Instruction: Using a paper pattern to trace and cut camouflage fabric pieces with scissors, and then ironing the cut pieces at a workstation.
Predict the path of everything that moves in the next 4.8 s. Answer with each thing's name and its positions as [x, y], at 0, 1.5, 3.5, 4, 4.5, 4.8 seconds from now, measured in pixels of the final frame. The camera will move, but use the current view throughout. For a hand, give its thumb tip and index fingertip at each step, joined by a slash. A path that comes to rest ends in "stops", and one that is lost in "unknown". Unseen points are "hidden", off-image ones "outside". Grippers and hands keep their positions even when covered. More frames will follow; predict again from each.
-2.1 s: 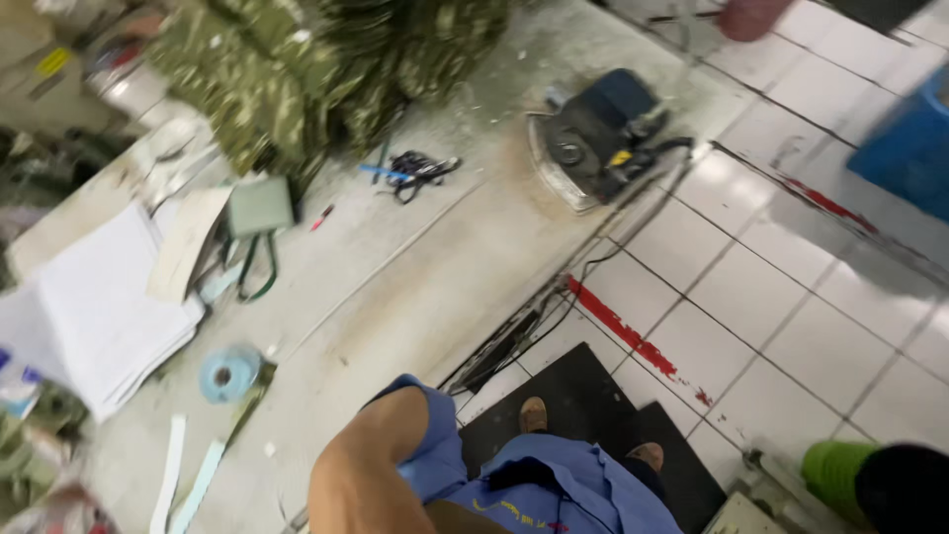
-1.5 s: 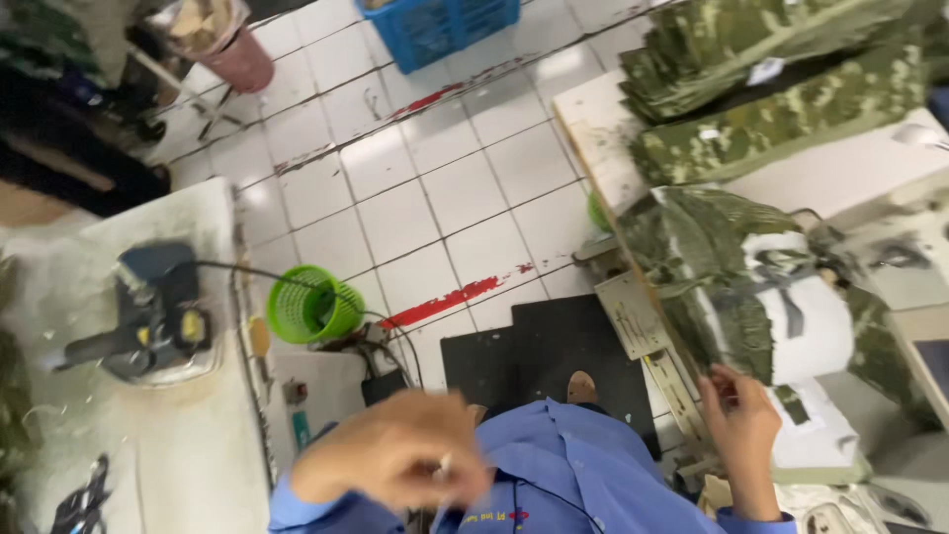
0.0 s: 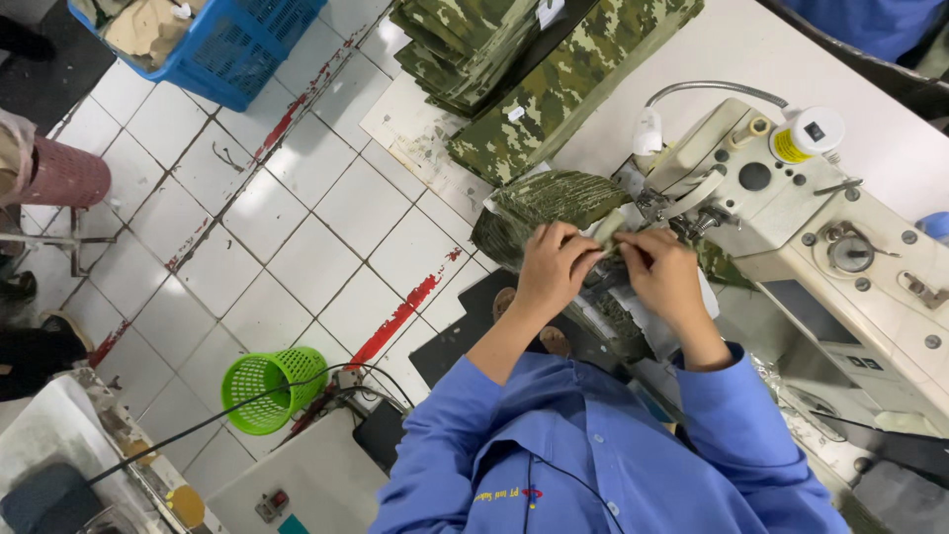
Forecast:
camouflage fabric stack with white facing: hidden hidden hidden hidden [426, 470] outside
camouflage bundle with grey tie: [578, 245] [583, 254] [696, 292] [696, 292] hidden hidden
left hand: [600, 260]/[595, 254] [519, 292]/[486, 292] [605, 274]/[599, 238] [621, 322]/[607, 289] outside outside
right hand: [624, 252]/[616, 245] [607, 346]/[659, 260] unknown

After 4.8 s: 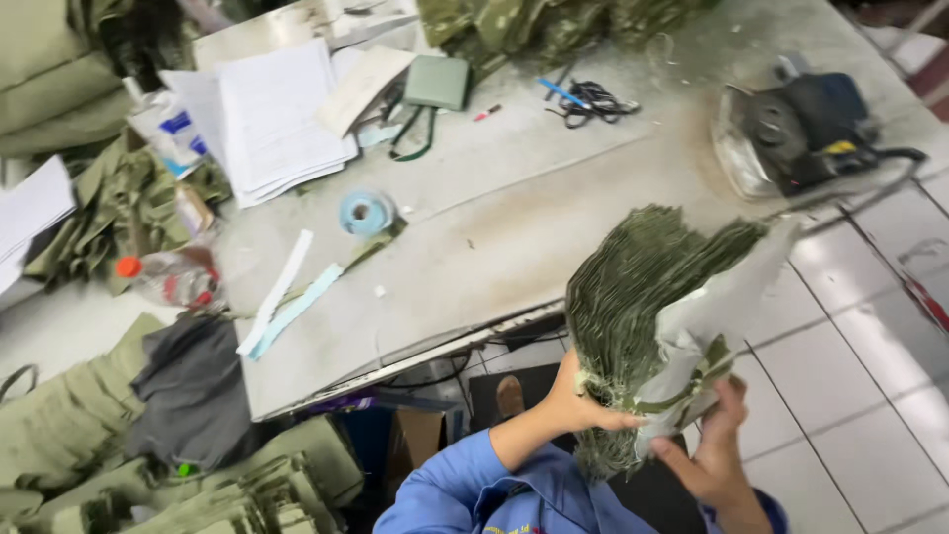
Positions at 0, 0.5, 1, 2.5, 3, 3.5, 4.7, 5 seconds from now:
camouflage fabric stack with white facing: [667, 329] [637, 263] [545, 193] [262, 275] [269, 277] [260, 279] [254, 263] [254, 263]
long paper pattern with label: [712, 319] [652, 338] [574, 207] [251, 265] [251, 269] [246, 267] [236, 258] [236, 258]
pale blue scalloped strip: [285, 309] [285, 309] [285, 309] [331, 296] [357, 254] hidden [412, 186] [412, 186]
green fabric tie: [675, 398] [532, 346] [524, 271] [239, 330] [224, 329] [226, 321] [219, 328] [220, 330]
green fabric tie: hidden hidden [556, 132] [244, 216] stops
left hand: [644, 432]/[633, 344] [560, 275]/[565, 166] [524, 319]/[490, 271] [203, 369]/[202, 352] [218, 335]/[213, 330] [234, 336]/[230, 342] [210, 338]/[219, 329] [217, 341]/[221, 336]
right hand: [663, 454]/[738, 382] [671, 308]/[711, 300] [591, 142]/[569, 119] [366, 260]/[350, 280] [405, 216]/[403, 212] unknown

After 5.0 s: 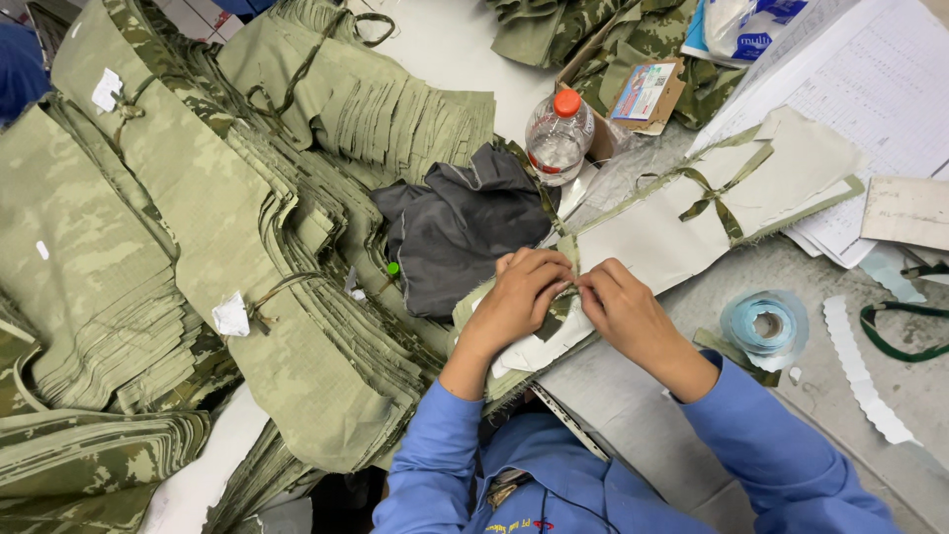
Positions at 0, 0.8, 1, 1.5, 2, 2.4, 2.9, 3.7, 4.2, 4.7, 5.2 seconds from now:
green fabric tie: [572, 279] [580, 286] [579, 280] [611, 262] [586, 275] [598, 276] [596, 279] [604, 300] [692, 351] stops
left hand: [565, 295]/[570, 290] [574, 303]/[577, 291] [575, 304]/[579, 296] [577, 314]/[575, 312] [579, 297]/[591, 277] [588, 291]/[588, 284] [592, 287]/[593, 283] [593, 293]/[588, 294] [540, 257]/[518, 213] [707, 192]/[714, 189] [706, 197]/[707, 194]
right hand: [589, 297]/[585, 294] [604, 295]/[602, 293] [600, 291]/[591, 289] [625, 282]/[626, 280] [606, 283]/[602, 278] [646, 287]/[642, 281] [624, 308]/[619, 303] [727, 273]/[667, 266] [737, 391]/[724, 364] [725, 201]/[724, 200] [740, 199]/[738, 192]

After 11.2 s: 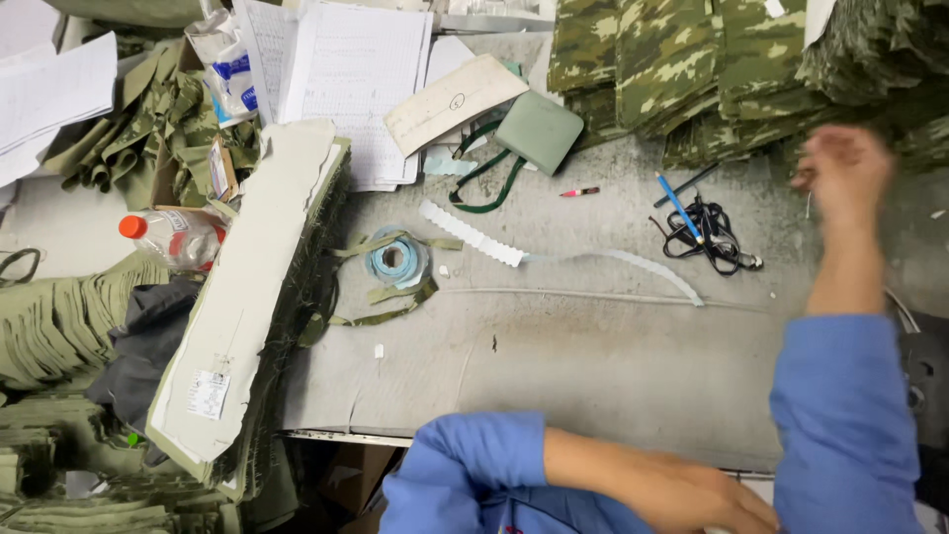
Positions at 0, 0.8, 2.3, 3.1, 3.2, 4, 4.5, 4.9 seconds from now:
long paper pattern with label: [249, 289] [249, 289] [218, 281] [202, 288] [216, 294] [520, 347] [579, 300] [647, 327]
pale blue scalloped strip: [541, 258] [536, 263] [351, 327] stops
dark teal pencil: [685, 185] [685, 185] [436, 245] [421, 238] stops
bright blue pencil: [679, 208] [766, 189] hidden hidden hidden [792, 197] stops
left hand: outside [520, 268]/[507, 283] [242, 340]/[197, 330] [210, 362]/[191, 341] [256, 374]/[239, 339] [531, 362]/[534, 340] [575, 326]/[578, 302] [580, 344]/[589, 334]
right hand: [812, 158]/[816, 142] [783, 213]/[788, 218] [449, 271]/[446, 245] [418, 294]/[417, 274] [375, 347]/[393, 315] [593, 390]/[584, 384] [631, 352]/[621, 347] [717, 390]/[733, 358]

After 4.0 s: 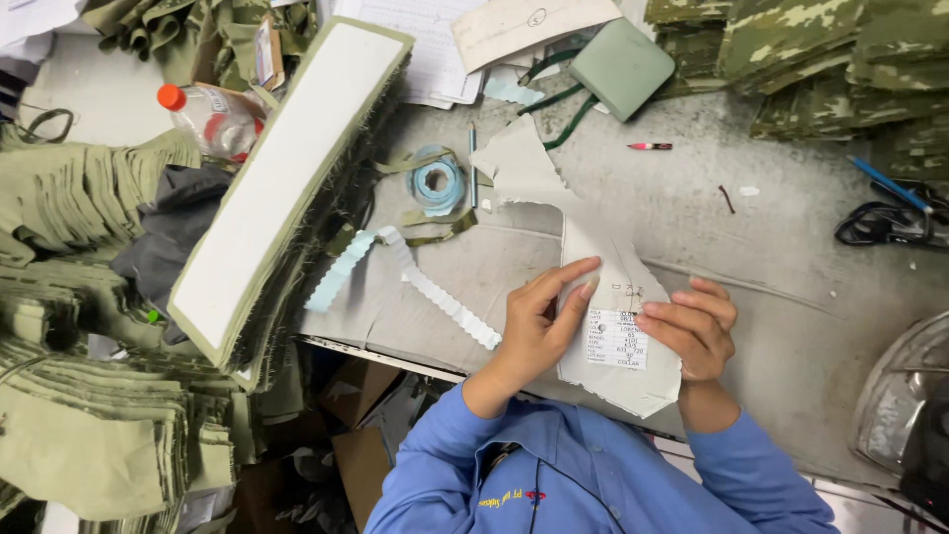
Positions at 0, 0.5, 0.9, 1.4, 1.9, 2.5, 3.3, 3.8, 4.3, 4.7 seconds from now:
long paper pattern with label: [596, 267] [679, 224] [744, 269] [732, 162] [727, 137] [705, 137] [705, 137] [705, 137] [680, 196] [722, 199]
beige card template with circled number: [534, 25] [534, 25] [534, 25] [534, 25] [534, 25] [534, 25] [537, 11] outside [441, 98] [441, 98]
small pink and red pen: [649, 147] [649, 147] [649, 147] [649, 147] [650, 141] [706, 86] stops
left hand: [586, 295]/[596, 272] [640, 268]/[650, 241] [632, 291]/[646, 282] [573, 173]/[553, 162] [566, 159]/[560, 138] [527, 122]/[523, 102] [520, 76]/outside [503, 56]/[427, 4] [541, 169]/[511, 134] [588, 236]/[604, 234]
right hand: [645, 337]/[634, 330] [693, 305]/[681, 299] [782, 359]/[806, 330] [799, 236]/[851, 219] [677, 165]/[683, 139] [629, 248]/[627, 229] [799, 307]/[724, 298] [926, 344]/[930, 338] [788, 220]/[839, 194] [785, 228]/[823, 180]

